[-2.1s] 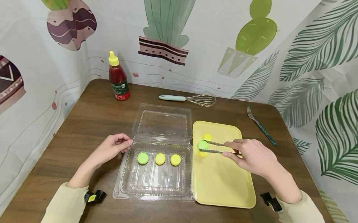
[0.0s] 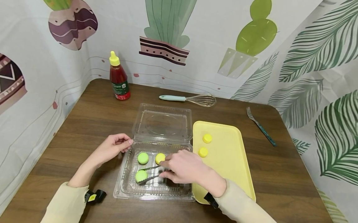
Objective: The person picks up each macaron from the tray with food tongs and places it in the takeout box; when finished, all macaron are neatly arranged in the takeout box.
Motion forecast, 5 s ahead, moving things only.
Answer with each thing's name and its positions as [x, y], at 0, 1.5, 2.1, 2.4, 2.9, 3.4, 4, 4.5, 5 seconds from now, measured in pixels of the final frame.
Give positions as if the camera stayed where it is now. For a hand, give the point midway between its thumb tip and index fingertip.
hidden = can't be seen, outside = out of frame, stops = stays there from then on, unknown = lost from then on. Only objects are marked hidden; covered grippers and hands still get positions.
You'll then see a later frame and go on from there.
metal food tongs: [158, 172] [157, 172] [173, 159] [188, 143] [216, 132] [222, 134] [225, 137] stops
right hand: [164, 175] [160, 173] [172, 159] [189, 146] [214, 134] [222, 136] [225, 139] [225, 140] [227, 141]

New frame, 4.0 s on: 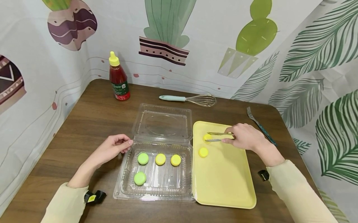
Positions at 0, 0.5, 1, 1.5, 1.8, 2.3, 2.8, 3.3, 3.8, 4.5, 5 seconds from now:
metal food tongs: [225, 137] [225, 137] [226, 137] [230, 132] [228, 130] [209, 138] [188, 153] [176, 168] [174, 174] [174, 173] [177, 171]
yellow macaron: [208, 138] [208, 138] [208, 137] [211, 132] [209, 130] [187, 140] [167, 157] [159, 173] [158, 179] stops
right hand: [225, 139] [225, 140] [227, 142] [229, 136] [228, 134] [210, 141] [189, 155] [184, 171] [181, 175] [177, 174] [180, 173]

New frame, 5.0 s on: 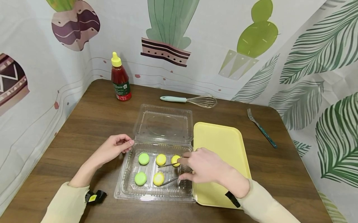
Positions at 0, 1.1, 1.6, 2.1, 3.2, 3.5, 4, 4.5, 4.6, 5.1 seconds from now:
metal food tongs: [178, 172] [217, 145] [222, 150] [223, 153] [223, 152] [223, 153] [229, 148] [224, 146] [218, 147] [201, 158]
yellow macaron: [204, 152] [204, 152] [204, 152] [204, 152] [204, 152] [204, 153] [208, 147] [201, 145] [195, 147] [180, 160]
right hand: [181, 173] [214, 148] [221, 153] [221, 156] [222, 157] [223, 157] [229, 153] [224, 149] [219, 150] [203, 161]

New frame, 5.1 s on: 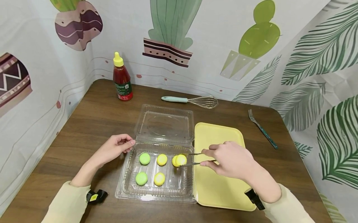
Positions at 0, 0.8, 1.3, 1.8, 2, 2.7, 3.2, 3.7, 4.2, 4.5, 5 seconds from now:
metal food tongs: [202, 159] [192, 174] [192, 175] [192, 175] [191, 175] [192, 175] [195, 173] [207, 161] [229, 144] [239, 136] [257, 135]
yellow macaron: [181, 160] [176, 177] [177, 179] stops
right hand: [204, 161] [197, 176] [197, 177] [195, 177] [195, 177] [194, 177] [195, 175] [206, 163] [228, 149] [240, 142] [258, 139]

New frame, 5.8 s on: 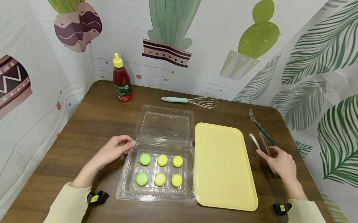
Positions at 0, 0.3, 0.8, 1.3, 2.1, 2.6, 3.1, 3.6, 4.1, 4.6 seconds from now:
metal food tongs: [263, 151] [263, 156] [263, 158] stops
clear plastic takeout box: [161, 156] [161, 156] [161, 156] [161, 156] [161, 156] [161, 156] [161, 156] [161, 153] [163, 145] [163, 145]
right hand: [265, 150] [263, 154] [264, 155] [266, 153] [235, 130] [206, 117] [192, 114] [195, 108] [201, 99] [208, 105]

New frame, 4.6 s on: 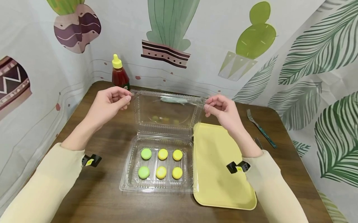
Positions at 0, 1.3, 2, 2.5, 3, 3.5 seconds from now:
clear plastic takeout box: [162, 144] [160, 162] [161, 163] [161, 163] [161, 163] hidden
left hand: [131, 97] [121, 179] [125, 186] [122, 184] [123, 191] unknown
right hand: [207, 105] [201, 190] [197, 193] [196, 187] [197, 193] unknown

